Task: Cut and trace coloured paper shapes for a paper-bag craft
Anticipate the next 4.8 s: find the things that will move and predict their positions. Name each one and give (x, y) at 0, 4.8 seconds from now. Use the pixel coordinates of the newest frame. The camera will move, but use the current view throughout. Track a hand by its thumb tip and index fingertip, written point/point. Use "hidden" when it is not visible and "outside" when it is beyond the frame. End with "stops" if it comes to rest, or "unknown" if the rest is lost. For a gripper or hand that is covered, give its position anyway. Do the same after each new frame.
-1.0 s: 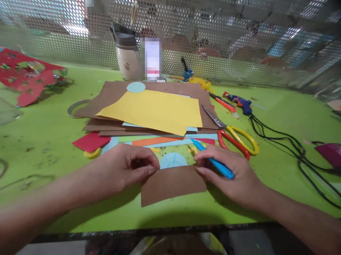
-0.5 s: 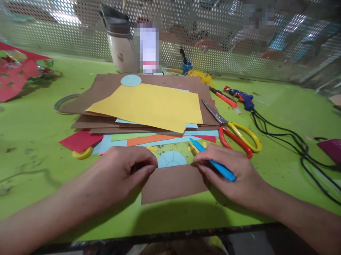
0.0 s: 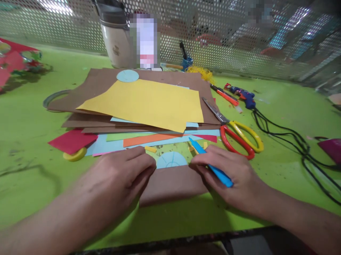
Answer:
blue marker pen: (212, 164) (219, 151)
right hand: (203, 170)/(192, 167) (203, 153)/(203, 157)

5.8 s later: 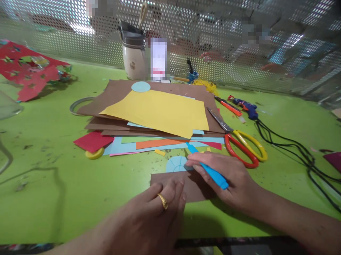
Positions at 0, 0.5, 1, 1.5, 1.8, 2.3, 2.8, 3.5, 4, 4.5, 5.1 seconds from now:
blue marker pen: (208, 167) (212, 163) (194, 159) (192, 160) (195, 155) (199, 149) (195, 160) (194, 162) (194, 161) (198, 152) (195, 160)
right hand: (198, 172)/(187, 165) (201, 168)/(191, 158) (185, 159)/(185, 164) (183, 163)/(184, 166) (189, 155)/(188, 157) (195, 146)/(194, 149) (187, 162)/(186, 166) (185, 165)/(184, 168) (185, 162)/(185, 166) (193, 151)/(191, 153) (188, 161)/(187, 163)

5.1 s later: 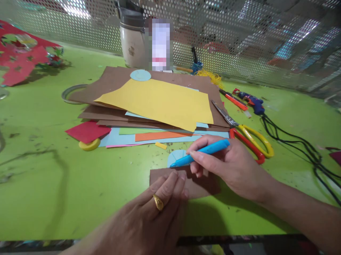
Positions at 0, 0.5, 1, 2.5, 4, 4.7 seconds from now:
brown paper strip: (189, 184) (189, 184) (189, 184) (187, 182) (117, 127) (93, 151)
blue marker pen: (200, 154) (199, 156) (197, 157) (208, 145) (241, 153) (249, 139)
left hand: (185, 230)/(189, 194) (183, 231)/(190, 197) (188, 244)/(189, 196) (188, 239)/(188, 193) (94, 128)/(102, 113) (177, 186)/(185, 164)
right hand: (191, 155)/(190, 158) (190, 157)/(188, 160) (187, 158)/(186, 161) (200, 143)/(200, 148) (232, 158)/(221, 147) (239, 153)/(226, 137)

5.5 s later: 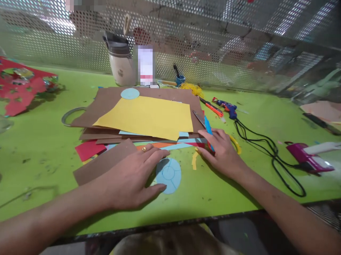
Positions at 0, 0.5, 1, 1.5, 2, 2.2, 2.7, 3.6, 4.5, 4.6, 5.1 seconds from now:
blue marker pen: (209, 132) (220, 138) (217, 140) (208, 128) (203, 148) (198, 145) (199, 147) (198, 155) stops
left hand: (162, 183)/(167, 158) (149, 151)/(154, 151) (145, 143)/(147, 142) unknown
right hand: (199, 148)/(199, 132) (214, 143)/(208, 131) (208, 144)/(204, 132) (195, 153)/(197, 133) (197, 150)/(198, 134) (201, 147)/(200, 135) (206, 148)/(202, 140) (159, 150)/(160, 154) (148, 142)/(150, 147) (148, 141)/(151, 147) (148, 138)/(148, 143)

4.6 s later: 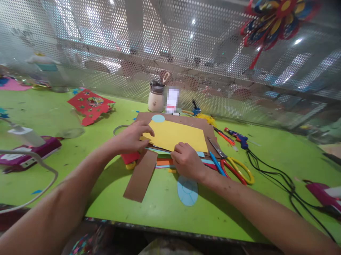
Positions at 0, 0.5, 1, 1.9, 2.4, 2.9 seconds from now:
light green paper sheet: (163, 152) (164, 154) (166, 153) (167, 161) (164, 161) (164, 174)
left hand: (149, 141)/(153, 137) (152, 146)/(151, 150) (152, 143)/(150, 148) (149, 170)/(148, 177) (141, 169)/(146, 176) (156, 175)/(160, 167)
right hand: (174, 155)/(175, 160) (175, 152)/(174, 157) (183, 154)/(183, 157) (183, 162)/(180, 166) (179, 168)/(180, 175) (173, 200)/(175, 198)

